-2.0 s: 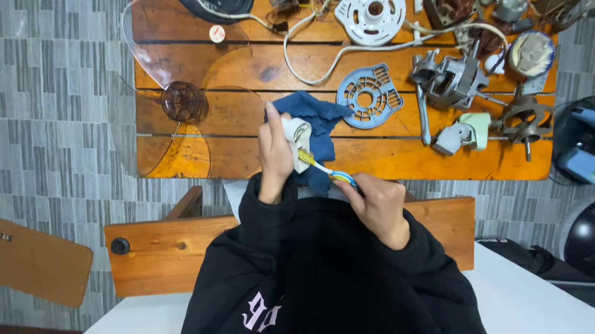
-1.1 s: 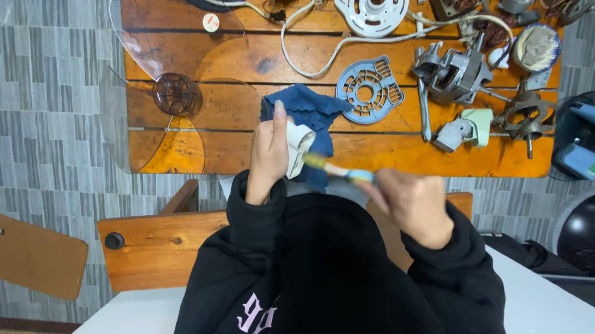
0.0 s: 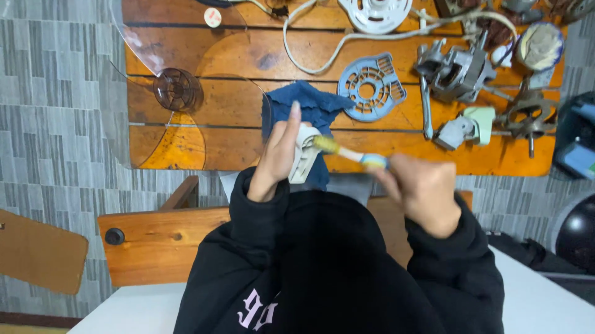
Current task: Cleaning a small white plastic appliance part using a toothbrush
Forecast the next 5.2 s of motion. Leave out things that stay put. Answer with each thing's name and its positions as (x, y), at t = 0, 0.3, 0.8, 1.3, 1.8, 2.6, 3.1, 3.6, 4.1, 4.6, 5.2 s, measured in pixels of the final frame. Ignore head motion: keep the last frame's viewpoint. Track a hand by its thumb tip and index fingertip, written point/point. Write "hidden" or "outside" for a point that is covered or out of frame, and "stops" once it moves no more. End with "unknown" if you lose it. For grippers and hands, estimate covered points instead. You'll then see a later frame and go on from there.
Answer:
white plastic appliance part: (305, 153) (303, 157) (305, 154) (263, 169) (260, 180) (289, 156) (304, 154) (303, 153) (304, 158) (287, 149) (287, 154)
yellow and blue toothbrush: (363, 159) (348, 170) (358, 161) (313, 193) (317, 201) (322, 183) (354, 166) (333, 173) (350, 161) (322, 169) (331, 162)
left hand: (292, 107)/(300, 151) (303, 115)/(311, 156) (295, 110)/(304, 153) (216, 147)/(264, 157) (210, 166)/(267, 169) (254, 128)/(298, 140) (287, 121)/(326, 126) (291, 121)/(318, 135) (298, 127)/(318, 147) (285, 119)/(304, 131) (282, 120)/(303, 142)
right hand: (363, 171)/(394, 190) (357, 171)/(390, 185) (364, 171)/(389, 185) (317, 201)/(329, 208) (320, 205)/(333, 216) (325, 189)/(339, 197) (353, 171)/(346, 168) (340, 178)/(343, 174) (352, 178)/(358, 179) (336, 178)/(340, 177) (336, 176)/(344, 177)

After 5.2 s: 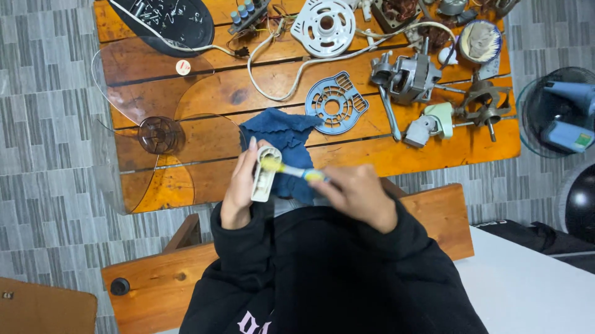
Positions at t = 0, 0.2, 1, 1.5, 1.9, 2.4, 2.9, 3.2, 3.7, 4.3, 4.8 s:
white plastic appliance part: (265, 173) (264, 174) (261, 172) (260, 140) (257, 137) (268, 130) (265, 151) (257, 159) (259, 156) (255, 172) (253, 173)
yellow and blue toothbrush: (305, 173) (304, 179) (300, 171) (332, 140) (309, 165) (309, 160) (291, 177) (303, 166) (291, 183) (307, 187) (297, 195)
left hand: (254, 143)/(278, 160) (254, 144)/(273, 158) (252, 142)/(270, 153) (251, 142)/(253, 129) (264, 148)/(255, 135) (270, 155)/(261, 133) (234, 153)/(247, 148) (228, 160)/(241, 154) (224, 161)/(242, 157) (219, 187)/(241, 169) (225, 140)/(259, 153)
right hand: (311, 186)/(320, 186) (309, 187)/(317, 187) (308, 179)/(310, 175) (330, 156)/(328, 160) (311, 171)/(305, 161) (309, 165)/(300, 160) (298, 178)/(295, 174) (301, 175)/(296, 171) (298, 185)/(298, 183) (309, 193)/(301, 193) (303, 196)/(295, 195)

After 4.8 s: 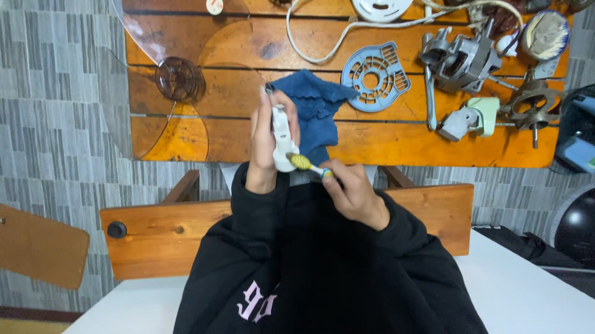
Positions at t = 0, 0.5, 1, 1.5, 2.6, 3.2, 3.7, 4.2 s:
white plastic appliance part: (284, 141) (281, 167) (302, 165) (305, 172) (316, 140) (312, 137) (312, 138) (301, 145)
yellow and blue toothbrush: (323, 172) (341, 165) (336, 185) (338, 185) (363, 154) (348, 159) (328, 172) (346, 158)
left hand: (260, 99)/(292, 121) (286, 117)/(297, 148) (293, 149)/(303, 151) (285, 174)/(304, 157) (303, 106)/(322, 106) (305, 119)/(327, 117) (302, 120)/(326, 123) (286, 116)/(320, 123)
right hand: (329, 174)/(320, 171) (344, 176)/(331, 172) (343, 191)/(341, 187) (345, 190)/(334, 185) (335, 143)/(333, 134) (348, 164)/(345, 165) (335, 171)/(341, 175) (343, 165)/(342, 179)

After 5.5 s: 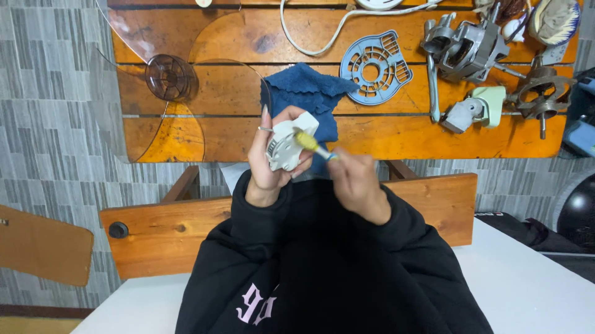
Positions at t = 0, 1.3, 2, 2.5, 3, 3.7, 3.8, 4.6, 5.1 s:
white plastic appliance part: (290, 142) (286, 138) (286, 118) (288, 119) (288, 118) (290, 128) (291, 132) (292, 140) (294, 142)
yellow and blue toothbrush: (328, 155) (326, 149) (319, 154) (325, 151) (346, 130) (317, 153) (328, 144) (331, 151) (329, 153)
left hand: (267, 112)/(309, 119) (257, 111)/(305, 118) (280, 111)/(287, 99) (277, 109)/(290, 101) (257, 112)/(299, 91) (264, 134)/(305, 106) (265, 135)/(307, 106) (269, 138)/(305, 118) (272, 145)/(313, 126)
right hand: (334, 157)/(337, 171) (324, 161)/(327, 170) (326, 154)/(338, 159) (326, 160)/(341, 163) (352, 136)/(341, 119) (320, 148)/(321, 161) (321, 146)/(323, 160) (325, 148)/(330, 155) (324, 153)/(324, 159)

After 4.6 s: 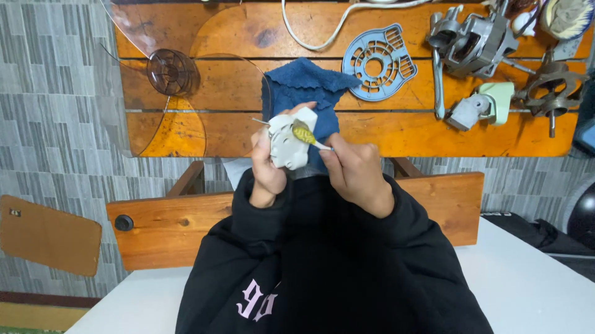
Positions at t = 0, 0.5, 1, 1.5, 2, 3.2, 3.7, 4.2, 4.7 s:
white plastic appliance part: (291, 138) (293, 140) (306, 146) (292, 143) (286, 137) (288, 132) (276, 131) (255, 135) (253, 150)
yellow and blue toothbrush: (331, 150) (330, 152) (333, 153) (326, 153) (341, 145) (329, 147) (318, 169) (307, 174) (306, 179)
left hand: (268, 136)/(305, 116) (270, 143)/(313, 125) (280, 145)/(317, 127) (279, 138)/(315, 137) (264, 118)/(304, 116) (261, 106)/(288, 111) (250, 105)/(274, 113) (226, 119)/(255, 118) (224, 148)/(254, 138)
right hand: (326, 147)/(330, 154) (324, 152)/(325, 157) (322, 152)/(322, 159) (324, 150)/(324, 160) (345, 145)/(332, 157) (327, 154)/(319, 157) (319, 168)/(322, 175) (307, 173)/(311, 185) (305, 171)/(305, 194)

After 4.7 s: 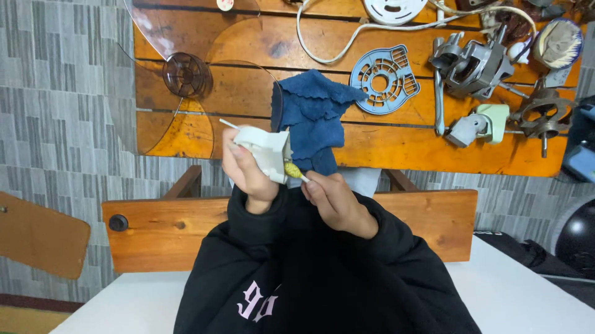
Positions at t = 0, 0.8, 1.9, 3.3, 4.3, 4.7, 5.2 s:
white plastic appliance part: (264, 152) (274, 152) (290, 127) (289, 133) (292, 128) (292, 126) (288, 129)
yellow and blue toothbrush: (311, 184) (317, 179) (324, 165) (335, 156) (340, 140) (334, 146) (317, 162)
left hand: (237, 148)/(265, 140) (238, 147)/(264, 138) (280, 98)/(287, 93) (283, 111)/(289, 101) (290, 110)/(292, 118) (295, 111)/(296, 106) (289, 125)/(287, 113)
right hand: (311, 175)/(310, 198) (311, 172)/(309, 188) (322, 163)/(343, 167) (339, 155)/(337, 143) (333, 148)/(334, 137) (335, 148)/(323, 152) (326, 157)/(307, 173)

